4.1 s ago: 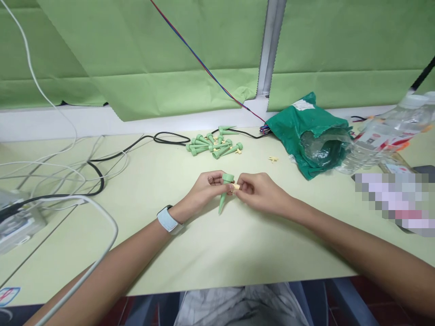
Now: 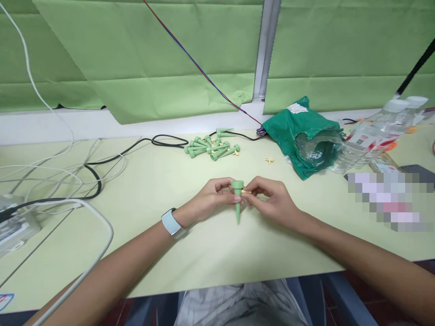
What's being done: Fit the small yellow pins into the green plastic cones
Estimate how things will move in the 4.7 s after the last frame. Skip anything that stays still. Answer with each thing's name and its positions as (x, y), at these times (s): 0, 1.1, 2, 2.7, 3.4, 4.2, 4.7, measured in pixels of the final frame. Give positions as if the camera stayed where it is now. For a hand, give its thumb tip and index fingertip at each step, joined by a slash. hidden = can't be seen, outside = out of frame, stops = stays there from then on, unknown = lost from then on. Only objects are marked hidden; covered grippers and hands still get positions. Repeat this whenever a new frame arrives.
green plastic cone: (238, 197) (220, 175) (224, 179) (217, 168) (223, 135) stops
green plastic cone: (230, 151) (230, 151) (230, 151) (230, 151) (230, 151) (232, 154) (223, 186)
yellow cross-shaped valve pin: (246, 192) (261, 169) (271, 162) stops
yellow cross-shaped valve pin: hidden hidden hidden hidden hidden (239, 156) (234, 187)
left hand: (243, 201)/(243, 195) (224, 175)/(224, 170) (227, 179)/(227, 174) (224, 176)/(218, 165) (220, 177)/(218, 166) (221, 178)/(220, 170) (232, 180)/(234, 179)
right hand: (244, 195)/(248, 197) (264, 172)/(264, 174) (275, 161)/(272, 163) (231, 172)/(230, 172) (232, 132)/(232, 132) (240, 151)/(238, 150) (236, 180)/(229, 176)

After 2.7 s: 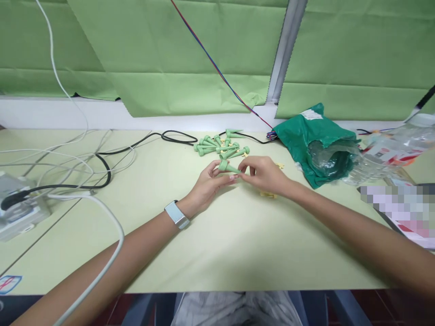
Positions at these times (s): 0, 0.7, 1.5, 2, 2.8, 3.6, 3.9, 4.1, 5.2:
green plastic cone: (230, 168) (233, 135) stops
green plastic cone: (239, 152) (239, 152) (241, 155) (237, 188) (243, 185) stops
yellow cross-shaped valve pin: hidden hidden (247, 158) (244, 189) stops
left hand: (235, 177)/(229, 165) (231, 178)/(229, 166) (231, 179)/(230, 170) (244, 181)/(245, 181) (248, 192)/(249, 176) (249, 191)/(246, 183) stops
right hand: (241, 173)/(240, 173) (242, 133)/(241, 133) (249, 153)/(246, 152) (247, 182)/(239, 177) (245, 195)/(248, 201) (249, 193)/(250, 199) (250, 195)/(253, 196) (250, 192)/(250, 199) (248, 192)/(253, 195)

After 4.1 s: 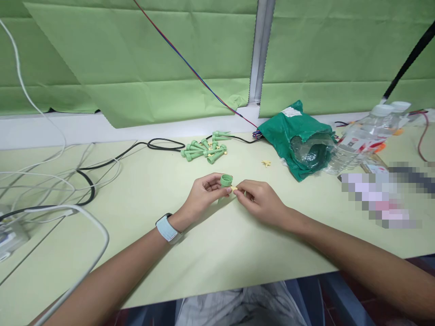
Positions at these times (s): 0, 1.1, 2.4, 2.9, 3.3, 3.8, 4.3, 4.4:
green plastic cone: (226, 184) (225, 186) (220, 186) (218, 188) (218, 189) (223, 190) (234, 192) (234, 190)
small yellow pin: (235, 189) (237, 192) (238, 191) (256, 185) (256, 190) hidden hidden hidden
left hand: (233, 190)/(231, 182) (233, 191)/(231, 184) (230, 186)/(227, 186) (228, 184)/(225, 184) (229, 185)/(225, 184) (234, 190)/(228, 191) (234, 192)/(233, 191) (236, 193)/(232, 192)
right hand: (237, 193)/(238, 200) (235, 194)/(240, 196) (241, 194)/(233, 193) (258, 186)/(257, 186) (257, 187)/(254, 190) (230, 197)/(231, 196) (234, 187)/(239, 187) (236, 187)/(239, 189)

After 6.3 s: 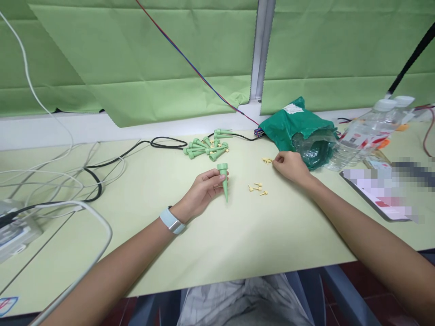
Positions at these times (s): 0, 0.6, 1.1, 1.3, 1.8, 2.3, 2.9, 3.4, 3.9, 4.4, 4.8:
green plastic cone: (224, 179) (227, 179) (232, 162) (238, 138) (224, 133) stops
green plastic cone: hidden hidden hidden hidden hidden (217, 148) (222, 146) (223, 187) (228, 184) (228, 182) (230, 181)
left hand: (228, 177)/(226, 178) (229, 179)/(231, 176) (230, 180)/(230, 172) (228, 181)/(229, 174) (227, 183)/(227, 179) (229, 183)/(227, 179) (224, 174)/(226, 173) (230, 184)/(230, 190) (235, 188)/(231, 196) (234, 186)/(230, 195) (234, 186)/(226, 197)
right hand: (276, 163)/(275, 165) (251, 171)/(250, 175) (242, 170)/(239, 170) (244, 143)/(242, 143) (231, 132)/(230, 127) (223, 149)/(219, 149) (231, 148)/(229, 148) (234, 178)/(235, 191) (234, 193)/(238, 204) (235, 191)/(240, 199) (236, 190)/(242, 194)

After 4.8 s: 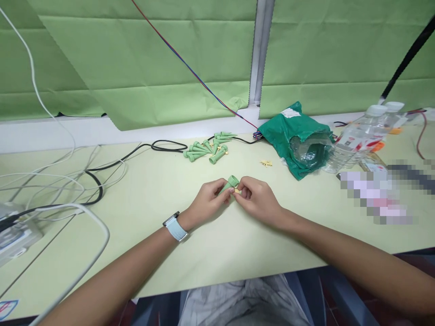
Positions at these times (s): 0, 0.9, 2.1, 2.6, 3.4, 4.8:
small yellow pin: (238, 191) (235, 188) (236, 186) (239, 185) (252, 187) hidden
yellow cross-shaped valve pin: (236, 189) (234, 186) (234, 184) (234, 183) (232, 181) (240, 184)
left hand: (234, 188)/(227, 199) (235, 186)/(223, 196) (235, 191)/(235, 189) (235, 190)/(236, 188) (231, 187)/(233, 185) (239, 195)/(234, 195)
right hand: (236, 192)/(242, 196) (231, 191)/(236, 190) (236, 185)/(237, 183) (236, 185)/(238, 184) (254, 185)/(251, 187) (235, 188)/(238, 185)

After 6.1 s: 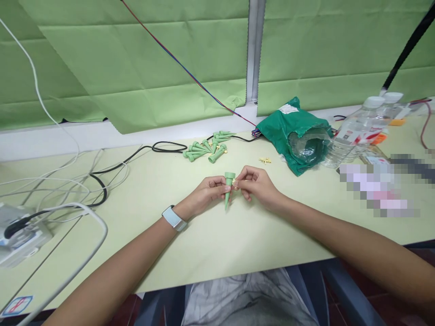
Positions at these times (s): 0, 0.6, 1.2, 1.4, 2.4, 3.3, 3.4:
green plastic cone: (228, 187) (228, 184) (221, 178) (221, 178) (222, 175) (242, 142) (239, 140)
yellow cross-shaped valve pin: (235, 184) (236, 182) (262, 159) (263, 160) (266, 161) hidden hidden
left hand: (233, 188)/(231, 192) (232, 184)/(231, 190) (224, 176)/(227, 179) (225, 176)/(226, 179) (225, 178)/(229, 175) (254, 219)/(261, 186) (264, 219)/(275, 192)
right hand: (235, 184)/(240, 184) (235, 180)/(241, 180) (263, 158)/(263, 159) (266, 161)/(264, 161) (243, 175)/(243, 175) (249, 150)/(247, 149) (246, 146)/(244, 145)

